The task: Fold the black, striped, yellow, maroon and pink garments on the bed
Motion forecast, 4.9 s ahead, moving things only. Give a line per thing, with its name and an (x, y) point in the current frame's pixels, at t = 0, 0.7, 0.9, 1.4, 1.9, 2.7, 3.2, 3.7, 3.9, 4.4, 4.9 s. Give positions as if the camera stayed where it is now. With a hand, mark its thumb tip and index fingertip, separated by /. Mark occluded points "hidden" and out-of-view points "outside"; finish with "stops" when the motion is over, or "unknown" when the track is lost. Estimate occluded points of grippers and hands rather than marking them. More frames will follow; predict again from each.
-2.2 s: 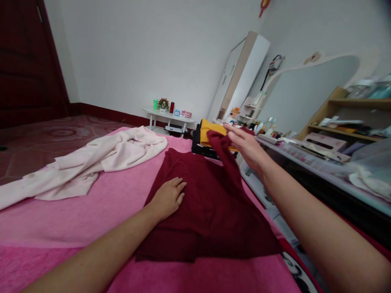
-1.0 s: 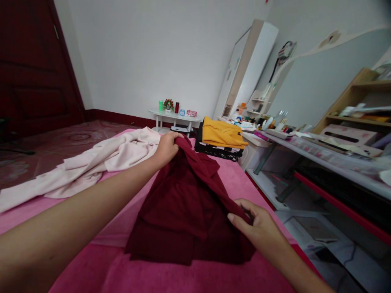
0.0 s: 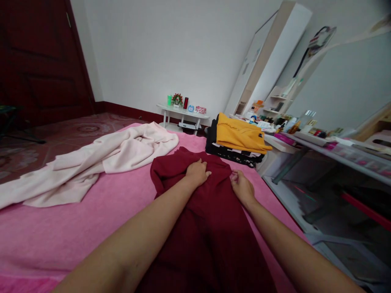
maroon zip-neck top: (205, 218) (207, 212) (208, 213) (203, 217) (199, 226) (192, 221) (190, 218) (207, 228) (207, 229) (211, 234) (213, 237)
left hand: (210, 173)/(207, 166) (206, 169)/(204, 164) (201, 168)/(204, 162) (204, 168)/(204, 169) (205, 189)/(212, 185) (179, 171)/(182, 158) (166, 151)/(163, 147) (198, 250)/(208, 234) (196, 268)/(204, 241) (204, 237)/(210, 241) outside/(211, 276)
right hand: (234, 181)/(232, 173) (222, 164)/(222, 164) (221, 164)/(222, 164) (211, 175)/(213, 166) (239, 258)/(228, 220) (208, 196)/(211, 180) (210, 190)/(209, 185) (245, 181)/(225, 177) (239, 182)/(219, 185) (227, 207)/(227, 205) outside

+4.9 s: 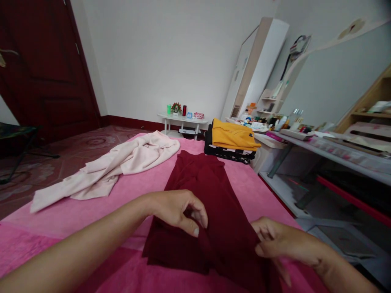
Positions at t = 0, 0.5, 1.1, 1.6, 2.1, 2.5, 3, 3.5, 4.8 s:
maroon zip-neck top: (208, 208) (208, 212) (208, 210) (206, 216) (207, 212) (205, 218) (204, 221) (204, 218) (206, 217)
left hand: (201, 234)/(206, 229) (222, 195)/(222, 184) (222, 182)/(221, 185) (225, 190)/(226, 190) (212, 183)/(212, 176) (210, 188)/(209, 179) (168, 261)/(196, 230) (192, 275)/(203, 279) (207, 207)/(212, 192)
right hand: (256, 255)/(256, 258) (220, 172)/(221, 171) (212, 165)/(214, 167) (217, 163)/(218, 167) (213, 170)/(211, 171) (215, 190)/(212, 180) (273, 279)/(239, 255) outside/(227, 286) (216, 195)/(211, 183)

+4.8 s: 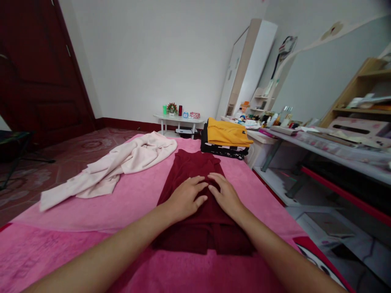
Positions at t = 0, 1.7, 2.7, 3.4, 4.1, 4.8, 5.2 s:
maroon zip-neck top: (203, 208) (206, 193) (203, 178) (197, 180) (194, 178) (196, 182) (195, 178)
left hand: (204, 198)/(208, 186) (165, 186)/(162, 193) (195, 160)/(196, 155) (202, 176)/(195, 166) (175, 167)/(171, 161) (194, 170)/(190, 165) (180, 168)/(171, 158)
right hand: (212, 188)/(207, 178) (244, 196)/(234, 195) (213, 155)/(212, 148) (205, 170)/(207, 165) (212, 170)/(217, 167) (201, 171)/(200, 165) (212, 169)/(219, 166)

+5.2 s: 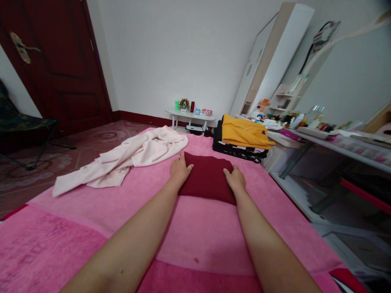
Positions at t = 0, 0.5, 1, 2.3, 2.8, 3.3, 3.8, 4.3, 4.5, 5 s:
maroon zip-neck top: (206, 177) (208, 172) (226, 169) (212, 187) (225, 188) (224, 188) (259, 176) (263, 176) (261, 174) (250, 162)
left hand: (191, 165)/(182, 154) (195, 154)/(191, 150) (189, 167)/(195, 166) (197, 176)/(186, 173) (233, 175)/(226, 181) (215, 163)/(223, 175) (205, 165)/(208, 171) (212, 172)/(213, 178) stops
right hand: (226, 170)/(234, 166) (227, 164)/(226, 161) unknown

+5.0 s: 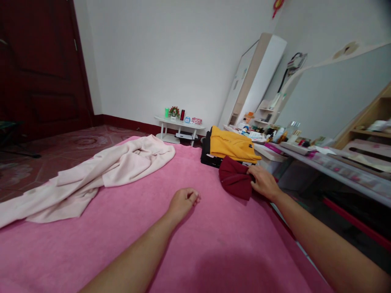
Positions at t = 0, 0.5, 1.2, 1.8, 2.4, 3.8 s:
maroon zip-neck top: (238, 179) (237, 179) (245, 188) stops
pale pink garment: (103, 173) (103, 173) (103, 173) (100, 167) (111, 167) (180, 234)
left hand: (198, 193)/(200, 200) (198, 195)/(200, 200) (198, 198)/(199, 202) (140, 171)/(140, 158) (119, 170)/(106, 168) (181, 178)/(180, 170)
right hand: (253, 180)/(247, 175) (244, 183)/(232, 175) (209, 193)/(216, 183) (195, 199)/(198, 188) (195, 199)/(198, 189) unknown

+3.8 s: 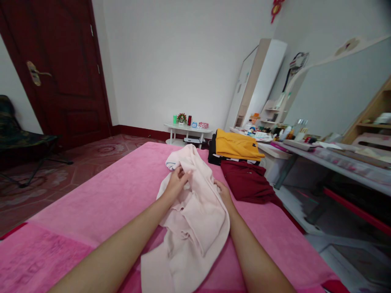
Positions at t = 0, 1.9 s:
left hand: (191, 171)/(190, 166) (180, 150)/(180, 152)

